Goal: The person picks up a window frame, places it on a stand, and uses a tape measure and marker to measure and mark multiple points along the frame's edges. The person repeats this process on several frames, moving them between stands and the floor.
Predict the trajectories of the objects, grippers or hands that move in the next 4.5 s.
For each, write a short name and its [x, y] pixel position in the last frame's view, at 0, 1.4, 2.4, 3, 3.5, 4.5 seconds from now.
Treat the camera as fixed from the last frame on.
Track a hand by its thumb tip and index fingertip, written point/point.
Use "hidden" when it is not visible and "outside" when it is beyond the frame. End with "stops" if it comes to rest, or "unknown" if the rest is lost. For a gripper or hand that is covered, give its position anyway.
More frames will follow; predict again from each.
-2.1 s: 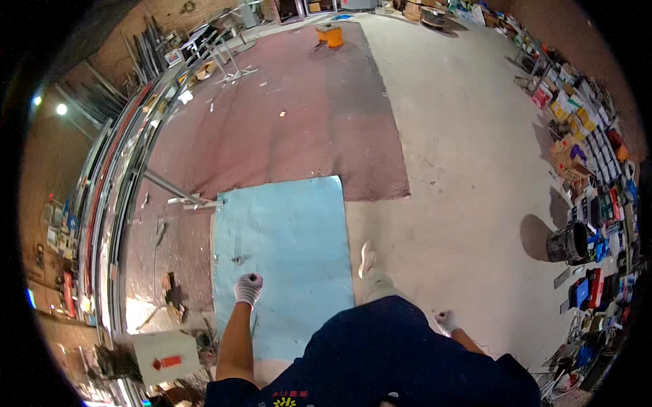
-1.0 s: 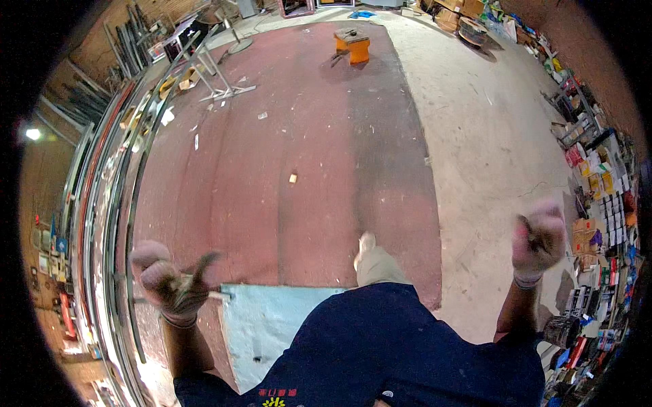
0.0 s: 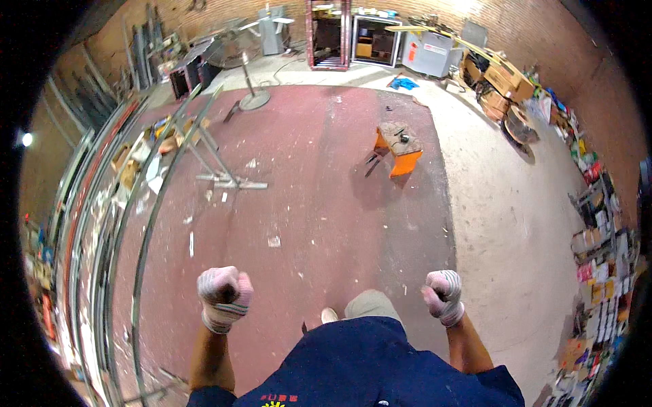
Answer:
black window frame with red tape: [328, 33] [328, 33] [328, 33] [328, 33] [326, 35] [302, 28]
left hand: [240, 275]/[231, 289] [317, 28]/[317, 19] [310, 5]/[311, 1] [307, 6]/[306, 3] [309, 15]/[308, 13] [329, 49]/[326, 47]
right hand: [423, 284]/[436, 291] [363, 40]/[371, 37] [337, 11]/[340, 6] [330, 1]/[330, 1] [325, 4]/[324, 3] outside

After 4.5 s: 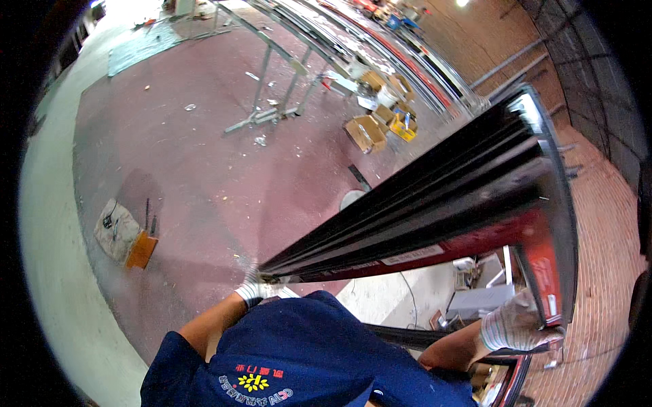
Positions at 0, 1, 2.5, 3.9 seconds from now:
black window frame with red tape: [418, 295] [309, 87] [150, 40] outside
left hand: [260, 258]/[280, 267] [149, 62]/[162, 55] outside unknown
right hand: [555, 332]/[564, 298] [474, 97]/[463, 74] [190, 76]/[183, 96] [211, 29]/[203, 35]

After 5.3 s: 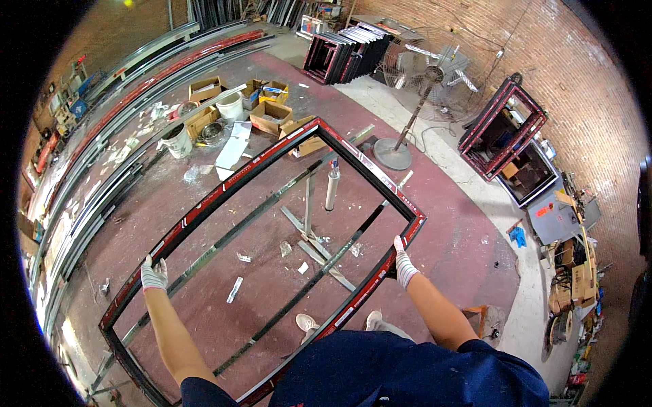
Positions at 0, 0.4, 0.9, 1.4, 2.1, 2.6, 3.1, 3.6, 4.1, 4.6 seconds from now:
black window frame with red tape: [260, 265] [246, 264] [239, 288] [231, 298] [479, 161] stops
left hand: [146, 254]/[149, 256] [159, 254]/[166, 254] [163, 252]/[170, 252] [313, 329]/[296, 326] [394, 288]/[390, 276] [439, 258]/[431, 259] [489, 201]/[483, 200] [444, 184]/[435, 182] [466, 162]/[460, 164] [466, 141]/[461, 141]
right hand: [396, 236]/[387, 251] [387, 235]/[381, 252] [374, 251]/[372, 259] [375, 248]/[376, 254] [449, 318]/[453, 316] [465, 280]/[464, 279] [494, 301]/[488, 308] [514, 221]/[514, 228] [511, 181]/[510, 186] [515, 131]/[512, 133]

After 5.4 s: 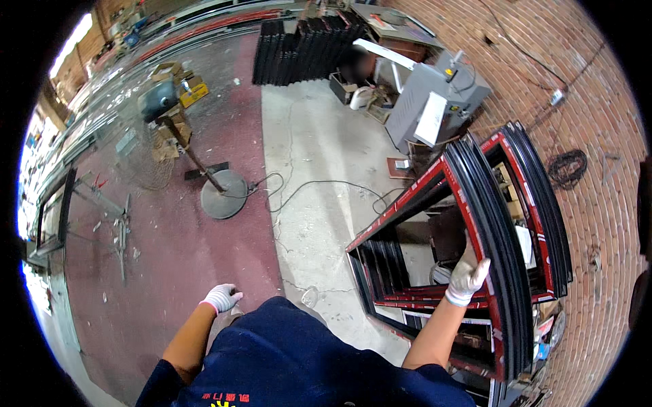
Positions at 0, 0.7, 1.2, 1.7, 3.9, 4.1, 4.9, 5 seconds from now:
black window frame with red tape: [433, 270] [342, 282] [189, 283] [89, 306] hidden hidden [45, 216] [48, 215]
left hand: [241, 296]/[235, 293] [216, 343]/[218, 342] [135, 342]/[140, 324] unknown
right hand: [489, 263]/[491, 234] outside unknown

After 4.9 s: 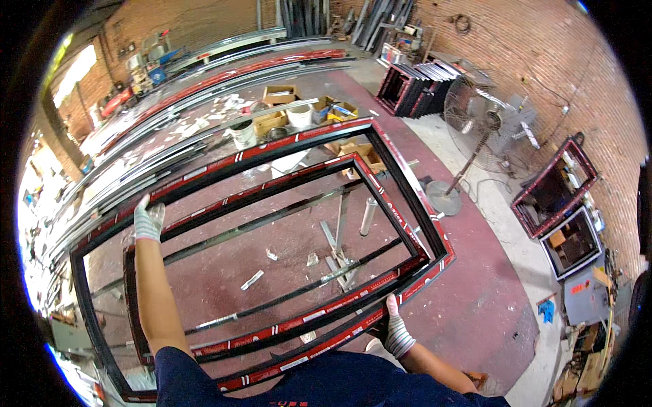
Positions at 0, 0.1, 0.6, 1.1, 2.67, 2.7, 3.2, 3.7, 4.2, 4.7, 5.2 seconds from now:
black window frame with red tape: [260, 259] [259, 260] [269, 262] [279, 268] [198, 230] stops
left hand: [145, 196]/[150, 198] [155, 200]/[161, 203] [183, 215]/[189, 219] [281, 348]/[272, 313] [505, 287]/[510, 280] [510, 284]/[513, 278] [483, 273]/[474, 270] [479, 254]/[475, 252] [536, 229]/[532, 227] [526, 233]/[521, 232] [566, 227]/[564, 226]
right hand: [391, 294]/[370, 302] [382, 294]/[364, 303] [377, 292]/[366, 313] [382, 292]/[370, 298] [481, 375]/[478, 377] [477, 374]/[474, 376] [481, 354]/[476, 359] [518, 331]/[513, 336] [525, 315]/[520, 320] [570, 272]/[563, 278] [511, 295]/[506, 297]

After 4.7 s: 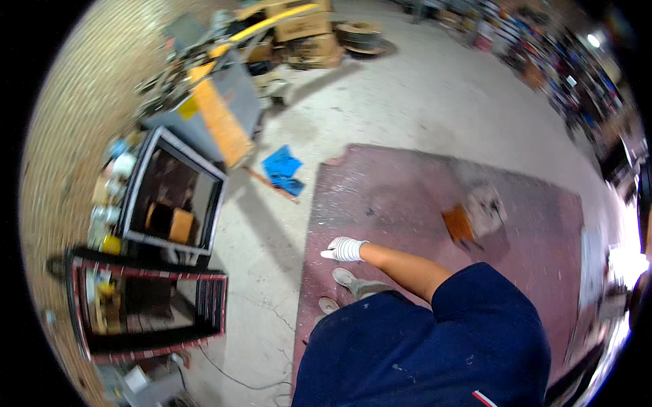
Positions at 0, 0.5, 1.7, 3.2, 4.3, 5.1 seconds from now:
black marker pen: hidden [492, 215] [492, 215] [529, 273] [536, 283] [543, 286]
left hand: [325, 365]/[325, 367] [208, 284]/[207, 286] [465, 219]/[462, 215] [540, 268]/[537, 266] [476, 220]/[472, 211] [492, 216]/[493, 206]
right hand: [326, 254]/[337, 256] [449, 331]/[451, 331] [441, 356]/[438, 357] [542, 265]/[539, 266] [534, 296]/[531, 299] [534, 299]/[532, 300]

